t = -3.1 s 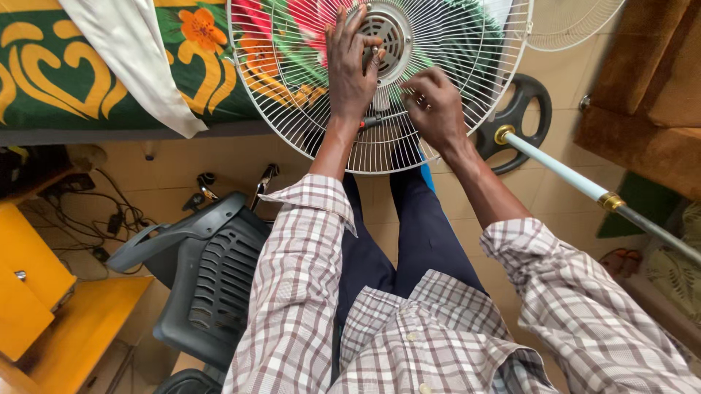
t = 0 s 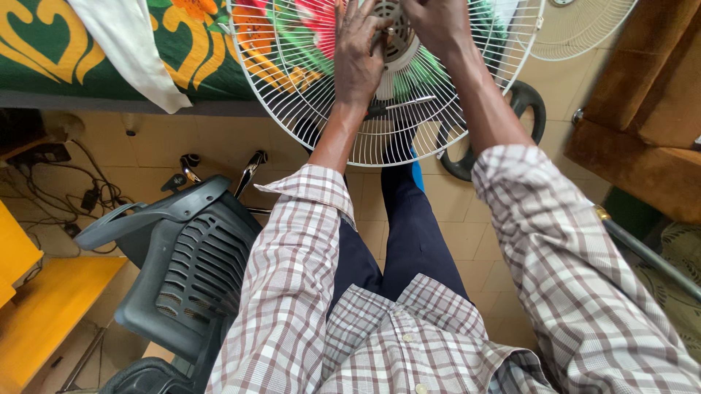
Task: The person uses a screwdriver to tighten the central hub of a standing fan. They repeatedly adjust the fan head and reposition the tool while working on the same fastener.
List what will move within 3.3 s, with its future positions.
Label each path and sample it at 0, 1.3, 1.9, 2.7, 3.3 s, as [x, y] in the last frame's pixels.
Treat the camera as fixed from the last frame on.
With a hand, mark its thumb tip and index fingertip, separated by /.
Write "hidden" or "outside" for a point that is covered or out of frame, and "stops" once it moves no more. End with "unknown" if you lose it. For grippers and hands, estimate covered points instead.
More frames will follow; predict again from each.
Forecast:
white wire fan guard with motor hub: [388, 31] [388, 2] [386, 6] [388, 13] [385, 22]
left hand: [385, 35]/[386, 23] [234, 49]/[224, 34] [237, 32]/[237, 33] [381, 60]/[382, 43] [381, 46]/[367, 4]
right hand: outside [392, 24]/outside [386, 23]/outside [382, 32]/[384, 0] [388, 52]/[383, 37]

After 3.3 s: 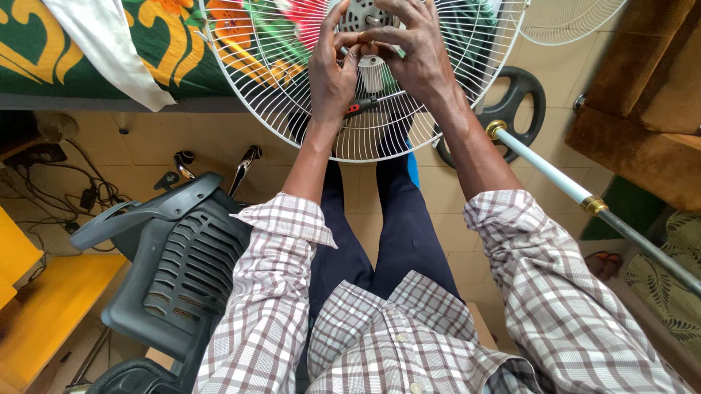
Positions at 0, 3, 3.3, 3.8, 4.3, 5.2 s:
right hand: [371, 52]/[365, 37] [371, 61]/[369, 53] [369, 70]/[368, 59] [367, 69]/[368, 51] [368, 70]/[370, 57] [365, 72]/[368, 60]

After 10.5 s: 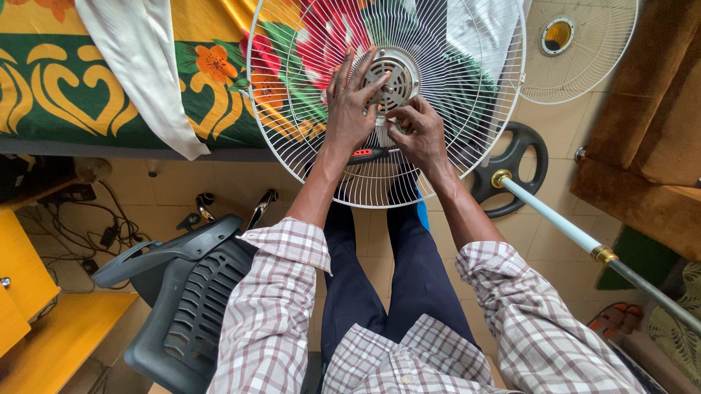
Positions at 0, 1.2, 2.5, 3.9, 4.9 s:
small metal screw: hidden hidden hidden [225, 101] [381, 113]
left hand: [375, 105]/[389, 81] [374, 104]/[388, 79] [381, 88]/[399, 67] [228, 106]/[224, 98] [375, 118]/[375, 115]
right hand: [389, 124]/[391, 118] [386, 123]/[390, 118] [373, 157]/[376, 127] [380, 137]/[374, 119] [383, 120]/[383, 111]

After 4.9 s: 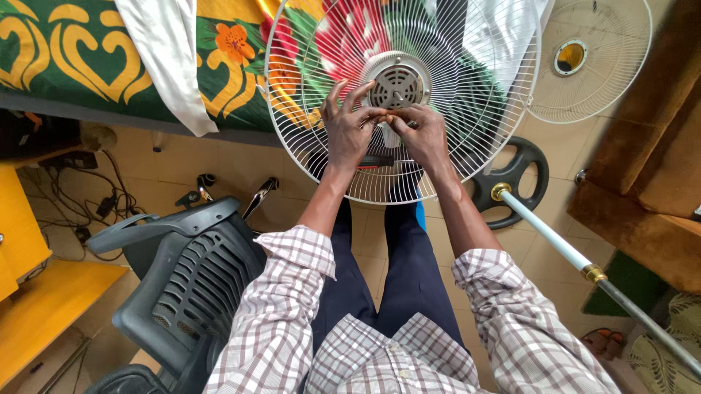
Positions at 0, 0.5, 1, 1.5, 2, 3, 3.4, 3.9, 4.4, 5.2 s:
left hand: [382, 118]/[382, 114] [373, 121]/[372, 81] [371, 117]/[363, 76] [358, 104]/[367, 75] [362, 107]/[368, 75] [360, 103]/[367, 74] [358, 107]/[367, 77] [362, 112]/[367, 75] [361, 115]/[363, 76] [362, 107]/[364, 71]
right hand: [390, 119]/[391, 111] [397, 116]/[400, 110] [374, 93]/[379, 87] [375, 97]/[381, 89] [371, 94]/[379, 90] [368, 98]/[368, 87] [367, 97]/[371, 81] [365, 100]/[373, 89] [365, 96]/[373, 84] [368, 91]/[373, 80]

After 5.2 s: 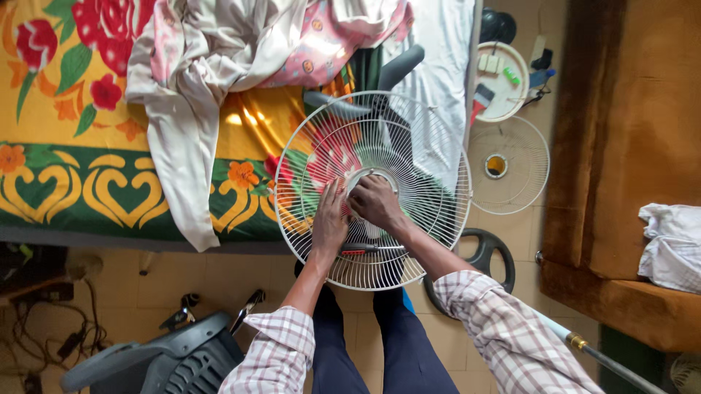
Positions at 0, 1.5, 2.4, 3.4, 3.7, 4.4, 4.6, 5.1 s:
left hand: [344, 214]/[344, 188] [333, 218]/[340, 182] stops

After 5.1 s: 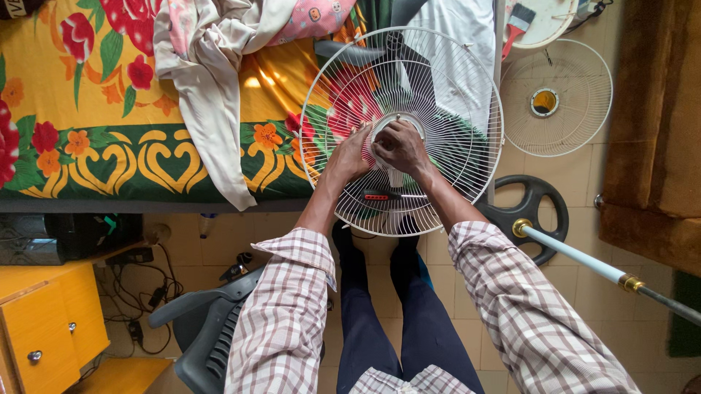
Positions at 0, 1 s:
right hand: [374, 148]/[378, 140] [388, 202]/[380, 186]

